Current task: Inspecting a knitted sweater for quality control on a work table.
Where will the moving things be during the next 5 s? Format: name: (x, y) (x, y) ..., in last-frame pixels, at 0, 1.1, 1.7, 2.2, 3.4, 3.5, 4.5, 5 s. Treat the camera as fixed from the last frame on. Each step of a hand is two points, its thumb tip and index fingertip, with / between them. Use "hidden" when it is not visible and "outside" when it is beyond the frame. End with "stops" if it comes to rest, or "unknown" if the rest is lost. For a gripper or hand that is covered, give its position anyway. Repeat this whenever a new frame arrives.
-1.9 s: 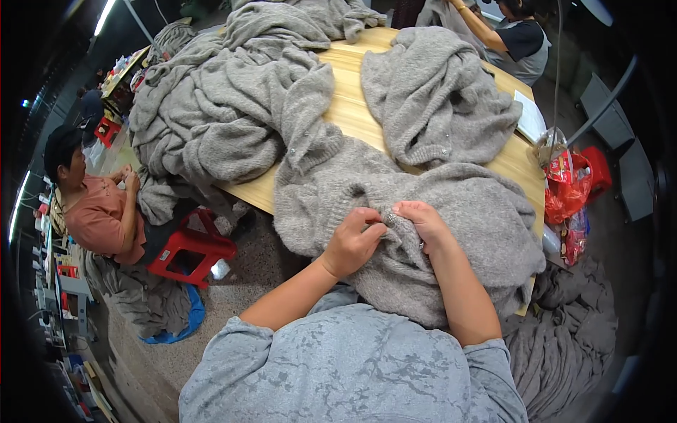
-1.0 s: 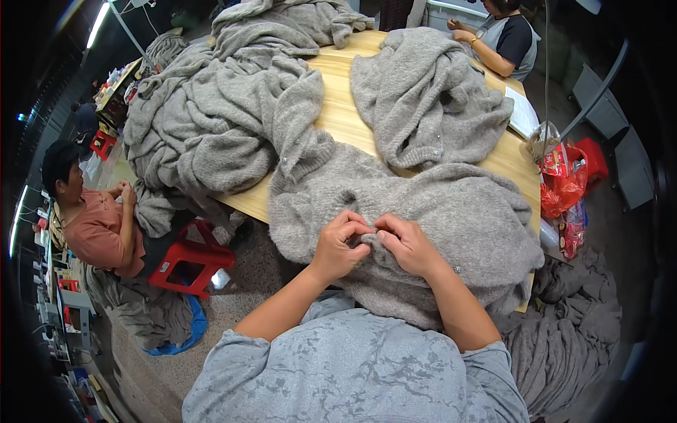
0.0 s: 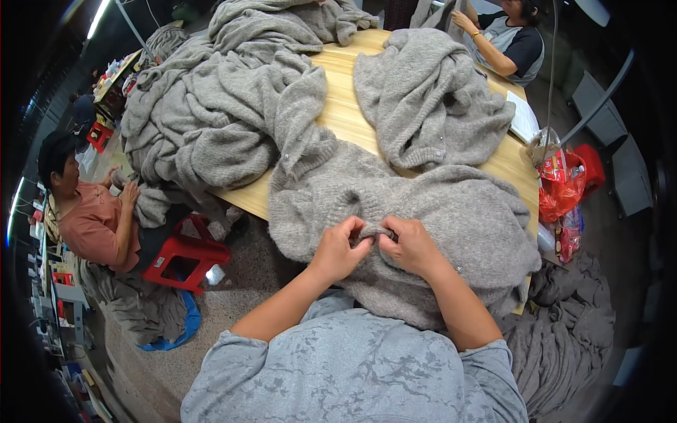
left hand: (370, 242)/(364, 233) (366, 230)/(363, 227) (364, 237)/(362, 223) (350, 249)/(355, 215) (387, 262)/(388, 253) (392, 265)/(392, 256) (385, 265)/(393, 258) (386, 265)/(394, 262)
right hand: (381, 238)/(384, 230) (384, 228)/(381, 228) (380, 232)/(381, 228) (390, 249)/(398, 236) (418, 228)/(416, 217) (417, 227)/(414, 216) (410, 233)/(416, 214) (423, 219)/(427, 213)

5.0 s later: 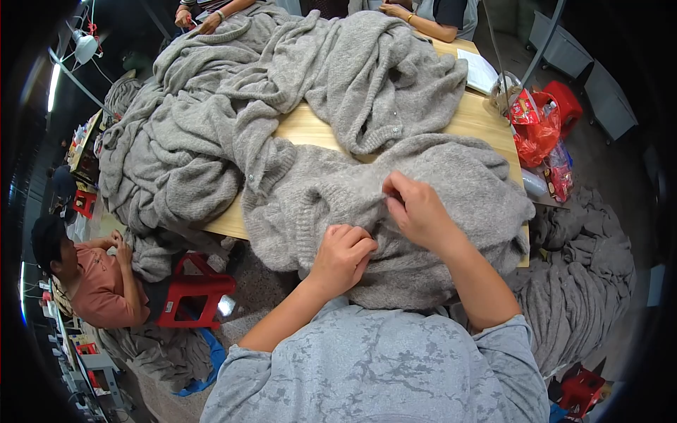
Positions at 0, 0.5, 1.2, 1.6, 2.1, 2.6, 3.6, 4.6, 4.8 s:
left hand: (368, 254)/(374, 249) (369, 247)/(377, 241) (367, 239)/(372, 229) (367, 238)/(369, 227) (371, 241)/(365, 233) (372, 237)/(368, 234) (370, 237)/(374, 231) (370, 251)/(376, 242) (368, 248)/(373, 239)
right hand: (391, 199)/(392, 191) (389, 220)/(386, 206) (389, 226)/(389, 219) (390, 230)/(388, 223) (385, 237)/(385, 230) (385, 236)/(387, 233) (385, 230)/(383, 224) stops

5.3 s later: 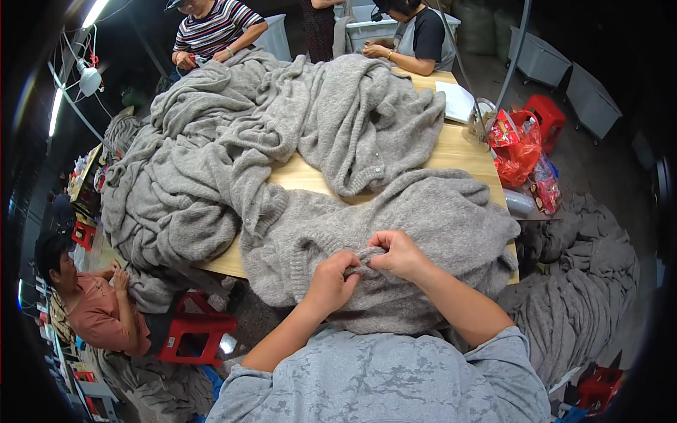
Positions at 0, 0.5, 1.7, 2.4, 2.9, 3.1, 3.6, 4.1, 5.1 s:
grey knitted button-up sweater: (381, 251) (381, 250) (379, 254) (379, 256) (380, 256) (381, 256) (386, 256) stops
left hand: (357, 276)/(356, 266) (356, 276)/(356, 267) (355, 276)/(352, 271) (360, 270)/(356, 265) (360, 268)/(359, 260) (359, 271)/(357, 257) (360, 268)/(356, 250) (357, 264)/(354, 242) (343, 258)/(338, 243)
right hand: (369, 262)/(367, 254) (368, 261)/(368, 256) (370, 274)/(372, 265) (376, 261)/(374, 260) (376, 262)/(370, 261) (372, 264)/(364, 263) (372, 263)/(373, 247) (475, 254)/(472, 238) (467, 251)/(466, 238)

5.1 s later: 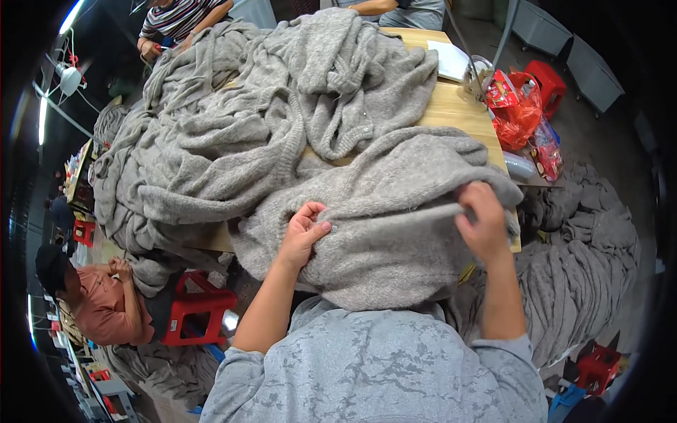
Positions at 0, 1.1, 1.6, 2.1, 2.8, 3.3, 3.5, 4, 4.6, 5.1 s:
left hand: (330, 224)/(325, 208) (385, 238)/(385, 228) (386, 235)/(381, 240) (376, 254)/(376, 247) (366, 237)/(373, 228) (368, 236)/(373, 221) (370, 235)/(373, 216) (369, 238)/(373, 227) (372, 238)/(372, 231) (374, 239)/(373, 230)
right hand: (465, 216)/(464, 201) (400, 234)/(402, 234) (386, 244)/(395, 237) (392, 220)/(391, 197) (382, 221)/(384, 224) (379, 220)/(385, 224) (380, 222)/(385, 224) (389, 240)/(382, 226) (391, 233)/(384, 225) (389, 232)/(381, 225)

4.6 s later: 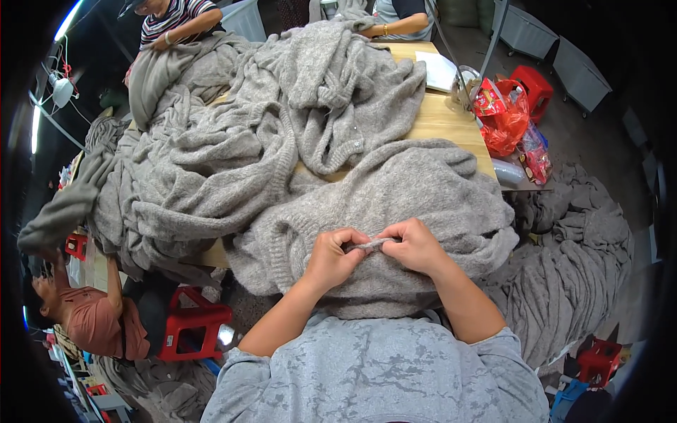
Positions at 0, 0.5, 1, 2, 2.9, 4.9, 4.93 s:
grey knitted button-up sweater: (378, 231) (378, 231) (380, 231) (378, 233) (385, 235) (413, 228) (413, 228)
left hand: (366, 252)/(366, 245) (368, 253)/(366, 244) (367, 254)/(366, 249) (370, 250)/(368, 235) (362, 255)/(359, 235) (393, 254)/(393, 255) (392, 257)/(391, 257)
right hand: (384, 246)/(376, 239) (382, 246)/(374, 239) (386, 246)/(381, 245) (380, 245)/(380, 248) (426, 257)/(436, 246) (399, 263)/(399, 256) (398, 264)/(398, 257)

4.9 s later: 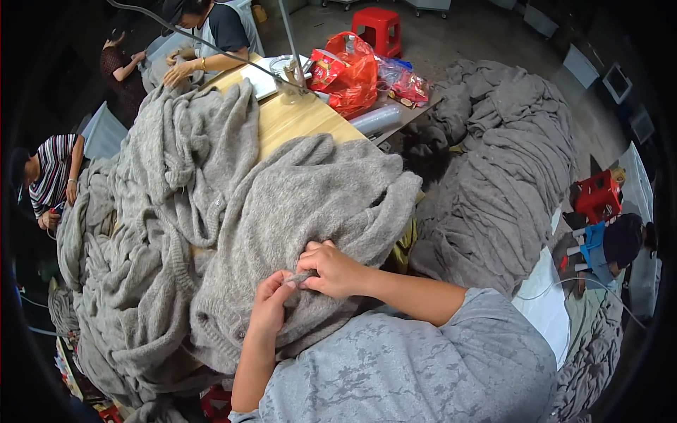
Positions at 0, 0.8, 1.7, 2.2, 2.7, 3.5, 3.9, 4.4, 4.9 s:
grey knitted button-up sweater: (298, 245) (274, 266) (277, 262) (277, 262) (278, 260) (280, 260) (277, 262) (255, 292) (279, 282)
left hand: (297, 282)/(296, 283) (295, 291)/(292, 281) (299, 282)/(295, 273) (296, 284)/(294, 274) (300, 281)/(297, 276) (299, 277)/(297, 276) (304, 279)/(299, 272) (298, 418)/(279, 399) (243, 394)/(226, 356)
right hand: (306, 284)/(304, 278) (296, 260)/(296, 255) (301, 265)/(303, 265) (305, 277)/(300, 269) (311, 274)/(301, 270) (312, 269)/(310, 269) (311, 276)/(304, 274) (294, 360)/(253, 337) (279, 363)/(237, 346)

